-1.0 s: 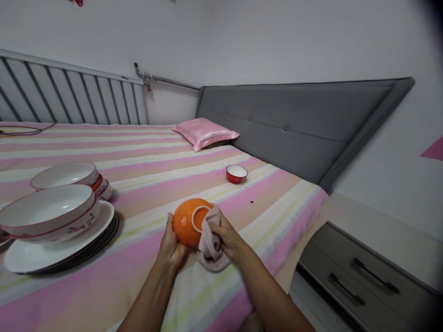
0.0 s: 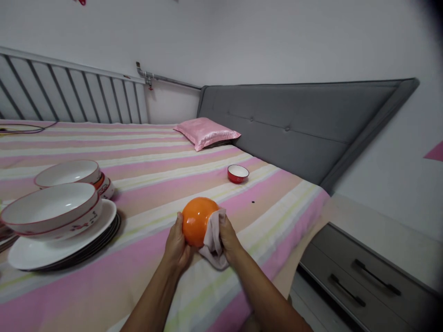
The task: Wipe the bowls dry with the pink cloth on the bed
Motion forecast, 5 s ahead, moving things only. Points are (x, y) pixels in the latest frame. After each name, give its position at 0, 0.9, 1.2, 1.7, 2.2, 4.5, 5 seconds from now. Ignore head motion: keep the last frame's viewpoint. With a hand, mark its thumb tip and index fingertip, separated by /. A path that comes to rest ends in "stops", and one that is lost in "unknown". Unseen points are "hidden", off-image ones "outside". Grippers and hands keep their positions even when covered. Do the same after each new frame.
orange bowl: (199, 221) (201, 231) (188, 211) (185, 221) (186, 221) (181, 195) (176, 196)
pink cloth: (213, 237) (212, 239) (204, 235) (211, 239) (213, 239) (187, 170) (180, 181)
left hand: (182, 213)/(193, 210) (199, 218)/(207, 219) (177, 216)/(188, 214) (163, 218)/(175, 210) (164, 217)/(175, 210) (165, 191)/(174, 189) (167, 191)/(176, 189)

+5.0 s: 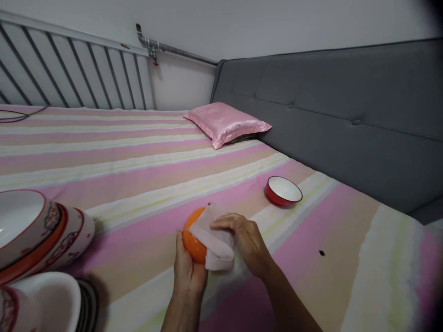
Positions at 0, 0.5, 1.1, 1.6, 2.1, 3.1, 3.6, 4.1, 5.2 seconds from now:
orange bowl: (197, 236) (195, 224) (205, 234) (204, 232) (199, 233) (207, 248) stops
pink cloth: (214, 239) (208, 246) (230, 250) (225, 248) (217, 251) (233, 248) stops
left hand: (182, 231)/(195, 221) (184, 229)/(199, 219) (184, 229)/(197, 218) (186, 226)/(197, 219) (184, 229)/(192, 225) (187, 230)/(191, 235) stops
right hand: (232, 218)/(212, 225) (208, 231)/(225, 199) (224, 230)/(225, 203) (219, 230)/(224, 201) (209, 255)/(221, 200) (231, 213)/(226, 228) (229, 212)/(226, 225) (229, 213)/(223, 223) (229, 211)/(221, 219)

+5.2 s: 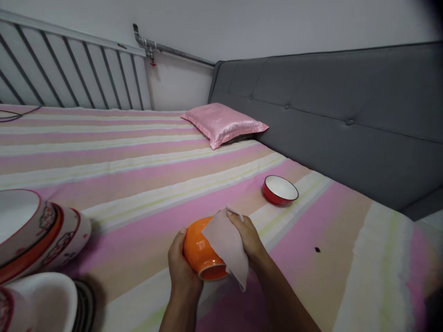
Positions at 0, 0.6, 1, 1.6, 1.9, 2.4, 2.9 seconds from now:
orange bowl: (205, 248) (204, 247) (204, 246) (197, 240) (189, 234) (194, 231) (195, 231)
pink cloth: (229, 244) (228, 239) (232, 245) (220, 248) (209, 230) (226, 222) (262, 220)
left hand: (188, 228)/(190, 232) (185, 229)/(185, 234) (184, 230)/(183, 234) (179, 230)/(180, 231) (175, 232)/(177, 226) stops
right hand: (226, 210)/(218, 218) (232, 203)/(221, 217) (232, 207)/(230, 202) (220, 221)/(225, 223) (198, 253)/(207, 210) (232, 206)/(221, 196) (295, 191)/(289, 185)

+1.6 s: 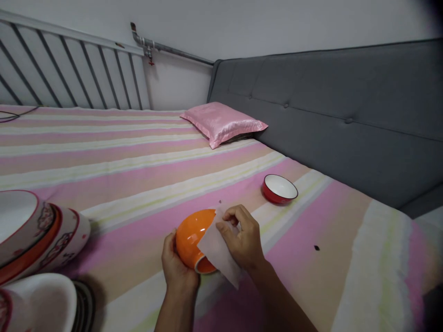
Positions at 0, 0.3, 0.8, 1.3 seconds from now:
orange bowl: (197, 240) (188, 234) (193, 230) (194, 230)
pink cloth: (219, 247) (208, 229) (225, 221) (262, 219)
right hand: (220, 220)/(224, 223) (197, 252)/(206, 210) (232, 205)/(221, 195) (294, 190)/(289, 184)

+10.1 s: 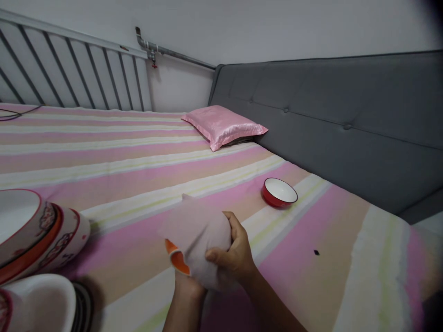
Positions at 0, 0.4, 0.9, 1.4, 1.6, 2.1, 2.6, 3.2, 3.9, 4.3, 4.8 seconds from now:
orange bowl: hidden (196, 247) (220, 238) (202, 221) (198, 217) (205, 220) (219, 242) (201, 218) (215, 235) (213, 230) (201, 219)
pink cloth: (199, 240) (215, 240) (239, 234) (223, 228) (217, 226) (226, 227) (242, 242) (218, 229) (237, 246) (232, 241) (217, 230)
right hand: (206, 256)/(213, 219) (216, 233)/(224, 216) (239, 222)/(239, 207) (214, 240)/(214, 225) (204, 246)/(206, 234) (218, 244)/(215, 228) (240, 241)/(227, 222) (208, 245)/(208, 229) (234, 233)/(221, 215) (227, 229)/(220, 211) (202, 241)/(205, 225)

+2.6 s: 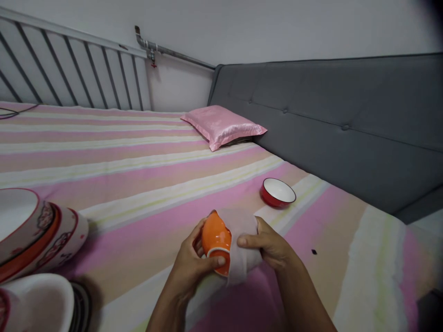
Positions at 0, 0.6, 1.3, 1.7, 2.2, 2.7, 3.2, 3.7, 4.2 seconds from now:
orange bowl: (217, 242) (200, 218) (214, 235) (212, 229) (199, 218) (218, 238) (211, 234) (200, 222) (200, 216)
pink cloth: (240, 242) (217, 229) (236, 245) (231, 240) (215, 230) (241, 246) (232, 244) (216, 233) (216, 229)
left hand: (226, 256)/(212, 214) (200, 221)/(208, 216) (210, 232)/(215, 225) (209, 229)/(214, 226) (198, 224)/(208, 220) (204, 227)/(210, 224) (207, 226)/(211, 220) (196, 224)/(204, 217) (200, 223)/(209, 219)
right hand: (238, 241)/(225, 221) (206, 244)/(206, 229) (233, 232)/(220, 215) (226, 228)/(219, 211) (200, 240)/(204, 225) (238, 230)/(225, 218) (227, 230)/(219, 214) (207, 233)/(215, 211) (201, 241)/(205, 220)

